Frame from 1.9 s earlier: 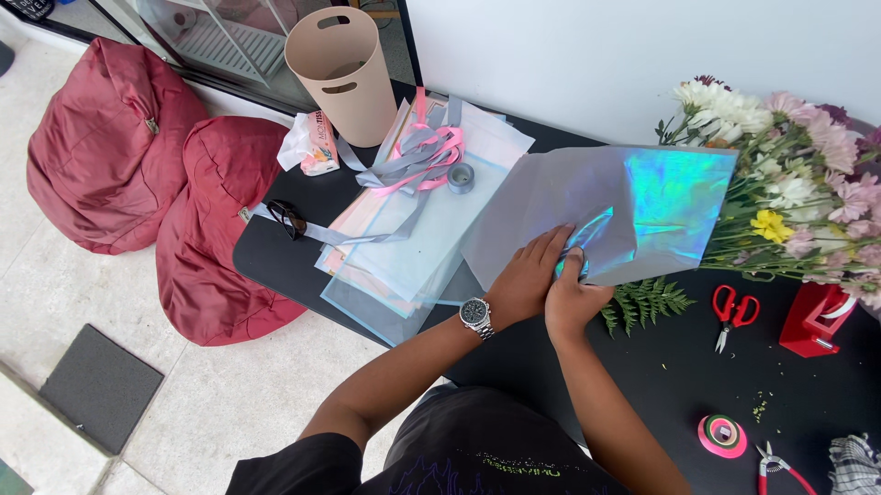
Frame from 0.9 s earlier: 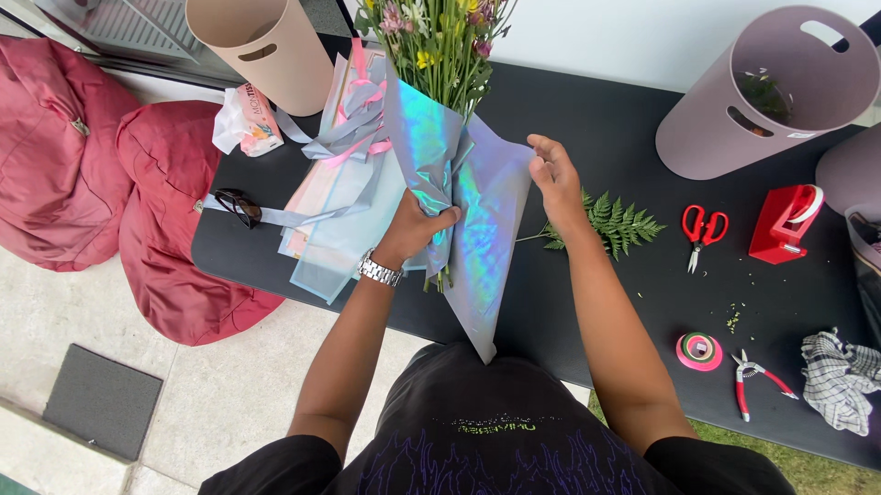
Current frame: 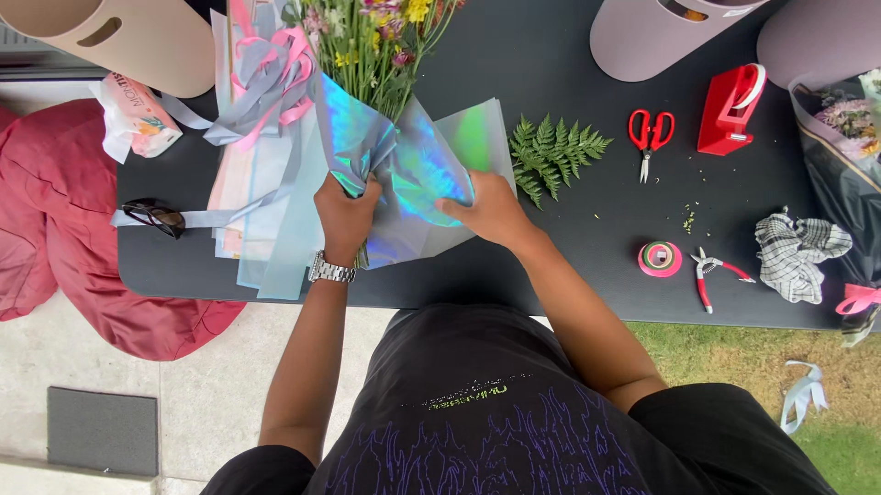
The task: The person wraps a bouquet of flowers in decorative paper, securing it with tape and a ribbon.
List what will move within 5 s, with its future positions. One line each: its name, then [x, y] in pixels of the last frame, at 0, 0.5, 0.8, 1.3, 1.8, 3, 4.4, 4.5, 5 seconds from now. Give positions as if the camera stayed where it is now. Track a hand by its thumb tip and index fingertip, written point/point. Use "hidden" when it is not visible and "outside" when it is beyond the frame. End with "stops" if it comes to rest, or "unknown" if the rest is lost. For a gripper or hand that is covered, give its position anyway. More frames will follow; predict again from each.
bouquet of mixed flowers: [369, 55] [381, 83] [372, 85] [363, 87] [378, 84] [363, 82] [426, 136] stops
iridescent wrapping paper: [413, 172] [414, 217] [431, 227] [428, 223] [447, 228] [433, 220] [472, 239] [470, 239] [468, 249]
green fern frond: [553, 154] [556, 146] [570, 125] outside outside outside [523, 79] [543, 72] [489, 94]
left hand: [362, 175]/[356, 187] [366, 220]/[357, 226] [376, 226]/[375, 221] [385, 214]/[387, 209] [399, 217]/[393, 231] [420, 215]/[388, 176] [417, 191]/[413, 193] [397, 193]/[398, 195] [387, 198]/[390, 202]
right hand: [439, 192]/[469, 205] [479, 154]/[487, 179] [514, 153]/[507, 166] [540, 76]/[538, 72] [470, 93]/[474, 117] [446, 114]/[460, 152] [481, 155]/[488, 137] [489, 148]/[489, 134] [473, 182]/[477, 169]

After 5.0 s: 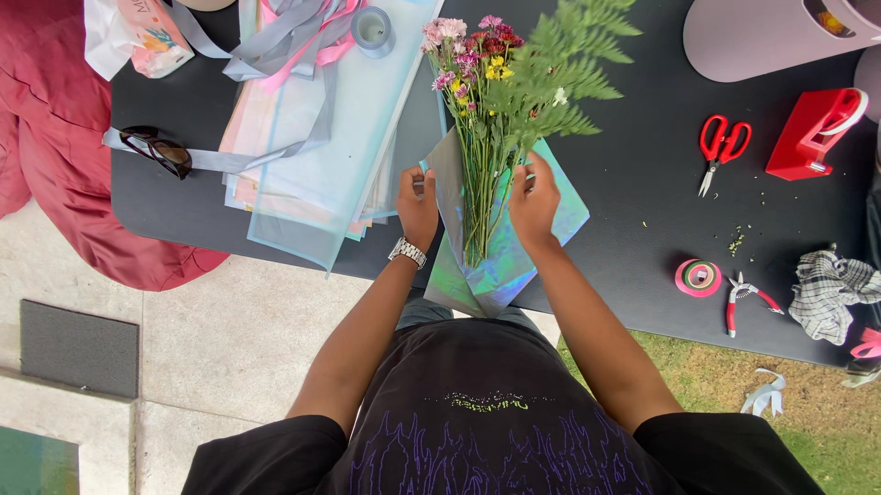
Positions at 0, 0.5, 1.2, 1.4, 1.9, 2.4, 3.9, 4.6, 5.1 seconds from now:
bouquet of mixed flowers: [478, 110] [478, 110] [489, 94] [488, 89] [488, 91] [495, 78] [541, 64] [512, 68] [565, 83]
iridescent wrapping paper: [502, 241] [522, 231] [515, 230] [517, 228] [516, 227] [519, 218] [509, 225] [501, 224] [515, 240]
green fern frond: [557, 71] [519, 95] [526, 91] [520, 92] [525, 96] [523, 76] [576, 90] [518, 64] [596, 112]
left hand: [424, 172]/[425, 176] [443, 175]/[441, 178] [509, 178]/[507, 164] [495, 187]/[497, 175] [492, 190]/[465, 190] [486, 176]/[472, 172] [488, 165]/[471, 140] [479, 139]/[463, 126] [498, 163]/[494, 139]
right hand: [522, 170]/[529, 157] [503, 195]/[508, 188] [544, 201]/[575, 187] [556, 220]/[570, 229] [547, 260]/[558, 248] [562, 238]/[566, 216] [526, 284]/[533, 288] [554, 318]/[549, 314] [547, 319]/[537, 327]

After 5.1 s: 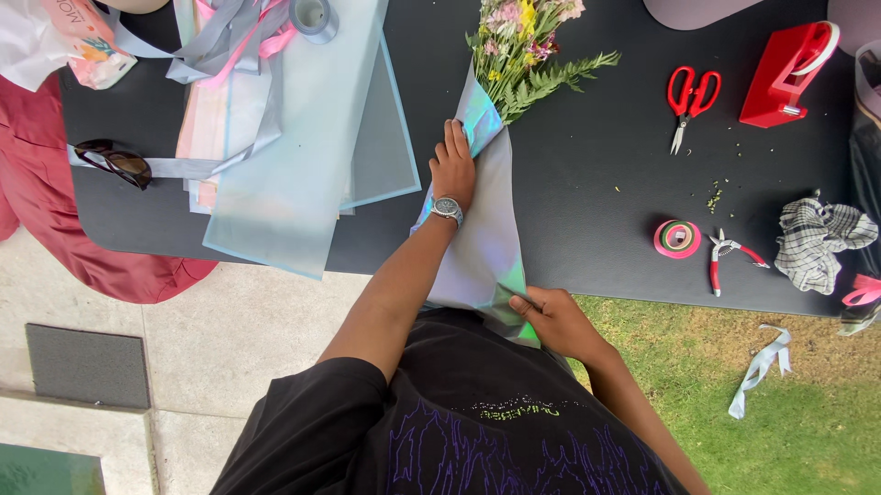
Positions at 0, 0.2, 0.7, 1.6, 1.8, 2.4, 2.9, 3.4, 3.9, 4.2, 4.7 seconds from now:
bouquet of mixed flowers: [516, 52] [527, 58] [557, 89] [548, 98] [549, 98] [550, 102] [549, 90] [541, 94] [537, 100] [542, 93] [546, 97]
iridescent wrapping paper: [482, 220] [491, 227] [512, 210] [503, 225] [502, 222] [470, 208] [437, 196] [414, 146] [408, 144] [423, 153] [443, 166]
green fern frond: [553, 80] [572, 88] [574, 135] hidden hidden hidden hidden hidden hidden hidden hidden
left hand: [461, 143]/[453, 119] [477, 161]/[475, 133] [498, 212]/[514, 193] [451, 231]/[446, 214] [443, 231]/[436, 220] [449, 233]/[441, 199] [430, 266]/[411, 240] [393, 223]/[398, 228] [382, 213]/[393, 226] [395, 223]/[404, 240] [444, 229]/[422, 201]
right hand: [519, 297]/[511, 306] [524, 296]/[518, 311] [535, 261]/[529, 277] [593, 296]/[591, 284] [600, 292]/[595, 292] [484, 201]/[477, 203] [501, 139]/[478, 152] [544, 138]/[542, 145] [521, 165]/[539, 179] [444, 202]/[453, 199] [454, 218]/[462, 206]

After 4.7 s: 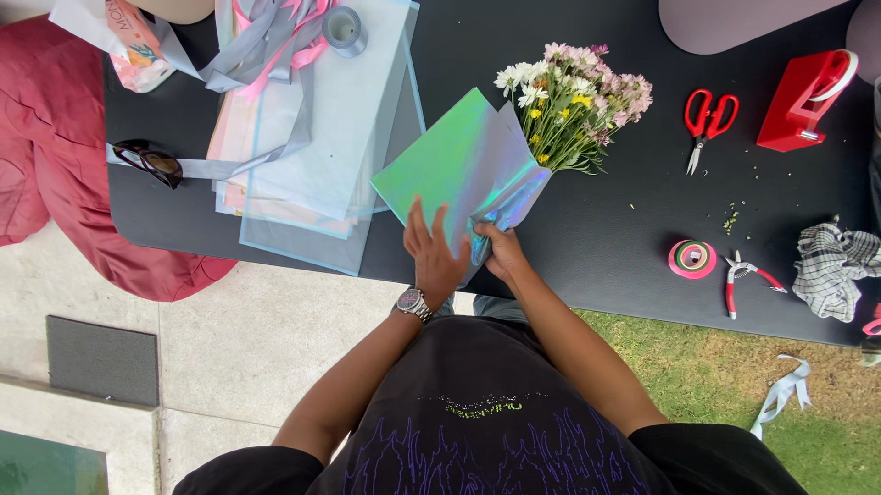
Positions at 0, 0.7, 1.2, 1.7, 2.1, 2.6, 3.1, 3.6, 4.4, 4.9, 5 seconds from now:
bouquet of mixed flowers: [571, 107] [559, 71] [495, 48] [491, 36] [469, 24] [429, 32] [503, 81] [504, 94] [489, 84] [498, 95] [500, 92]
iridescent wrapping paper: [465, 172] [503, 211] [504, 173] [512, 168] [523, 157] [512, 155] [490, 174] [486, 194] [489, 208] [517, 211] [519, 204]
green fern frond: hidden [626, 121] [598, 34] [596, 18] [558, 14] [497, 20] [544, 121] [546, 128] hidden hidden hidden
left hand: [464, 233]/[444, 204] [452, 184]/[496, 200] [518, 220]/[497, 176] [506, 197]/[491, 165] [500, 177]/[479, 154] [491, 164]/[473, 151] [497, 185]/[486, 176] [491, 214]/[466, 196] [475, 217]/[469, 216] [492, 225]/[481, 218] [497, 223]/[484, 216]
right hand: [473, 225]/[481, 214] [468, 246]/[494, 204] [475, 219]/[503, 192] [564, 184]/[582, 168] [552, 187]/[566, 157] [597, 173]/[575, 196] [483, 187]/[476, 188] [528, 181]/[528, 160] [527, 180]/[519, 165] [577, 229]/[559, 212] [594, 259]/[556, 235]

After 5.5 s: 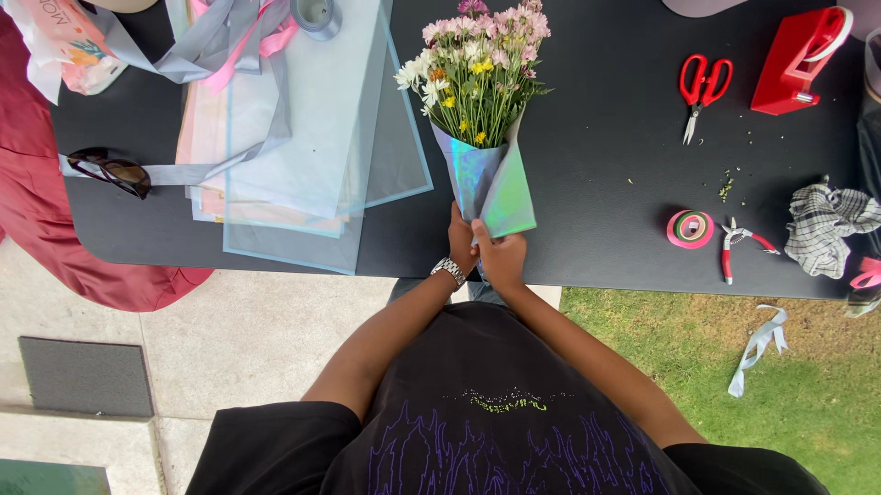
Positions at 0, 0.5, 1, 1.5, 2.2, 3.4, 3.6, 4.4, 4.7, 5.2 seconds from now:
bouquet of mixed flowers: [478, 80] [480, 79] [477, 79] [474, 79] [487, 78] outside [345, 17] [337, 8] [331, 37] [350, 73]
iridescent wrapping paper: [486, 186] [477, 179] [489, 175] [483, 169] [484, 180] [431, 102] [449, 121] [465, 114] [465, 115] [479, 194]
green fern frond: hidden hidden hidden hidden hidden hidden hidden [291, 20] [325, 61] [424, 16]
left hand: [485, 214]/[472, 202] [479, 221]/[473, 234] [450, 176]/[453, 182] [441, 171]/[446, 177] [431, 173]/[439, 180] [496, 158]/[483, 137] [500, 171]/[485, 137] [505, 172]/[486, 131] [509, 180]/[472, 134] [536, 239]/[539, 187]
right hand: [476, 223]/[482, 232] [486, 211]/[470, 199] [489, 214]/[503, 190] [470, 230]/[514, 171] [476, 238]/[481, 243] [468, 193]/[492, 207] [465, 194]/[484, 188] [487, 242]/[492, 231] [494, 211]/[542, 152] [493, 272]/[502, 245]

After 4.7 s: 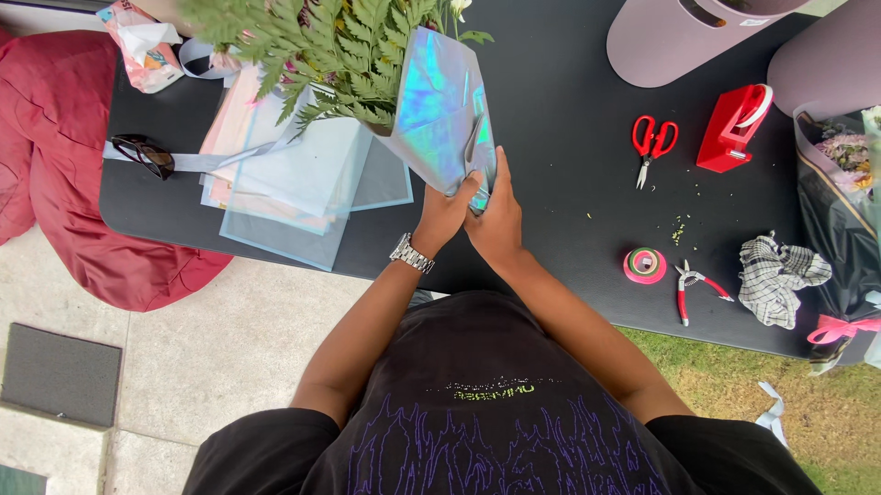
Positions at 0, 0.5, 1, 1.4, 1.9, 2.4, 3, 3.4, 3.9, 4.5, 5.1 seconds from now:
bouquet of mixed flowers: [344, 41] [350, 58] [409, 14] outside [365, 2] [363, 38] [375, 13] [372, 37] [413, 37] [578, 98] [499, 54]
iridescent wrapping paper: [443, 117] [444, 171] [442, 129] [411, 110] [355, 103] [365, 134] [370, 121] [379, 141] [419, 146] [578, 200] [508, 149]
green fern frond: [337, 58] [416, 35] [495, 11] [472, 19] [418, 19] [420, 49] [427, 35] [437, 63] [475, 58] [648, 107] [574, 63]
grey-blue satin ribbon: [213, 62] [213, 62] [213, 62] [213, 62] [213, 62] [216, 41] [205, 72] [284, 115] [306, 123] [399, 152] [385, 169]
translucent light blue wrapping sheet: [296, 172] [296, 172] [296, 172] [283, 139] [301, 161] [294, 156] stops
left hand: [478, 179]/[451, 139] [490, 215]/[496, 175] [443, 196]/[440, 177] [270, 123]/[233, 101] [350, 196]/[354, 191] [254, 87]/[251, 73] [273, 123]/[275, 119] [356, 207]/[362, 200] [361, 156]/[379, 157] [377, 135]/[380, 133] [451, 185]/[452, 196]
right hand: [462, 199]/[503, 149] [450, 241]/[461, 220] [426, 197]/[439, 207] [379, 180]/[383, 177] [309, 154]/[326, 148] [336, 184]/[350, 177] [333, 168]/[350, 155] [350, 196]/[362, 183] [387, 202]/[402, 188] [547, 253]/[563, 247] [469, 219]/[485, 209]

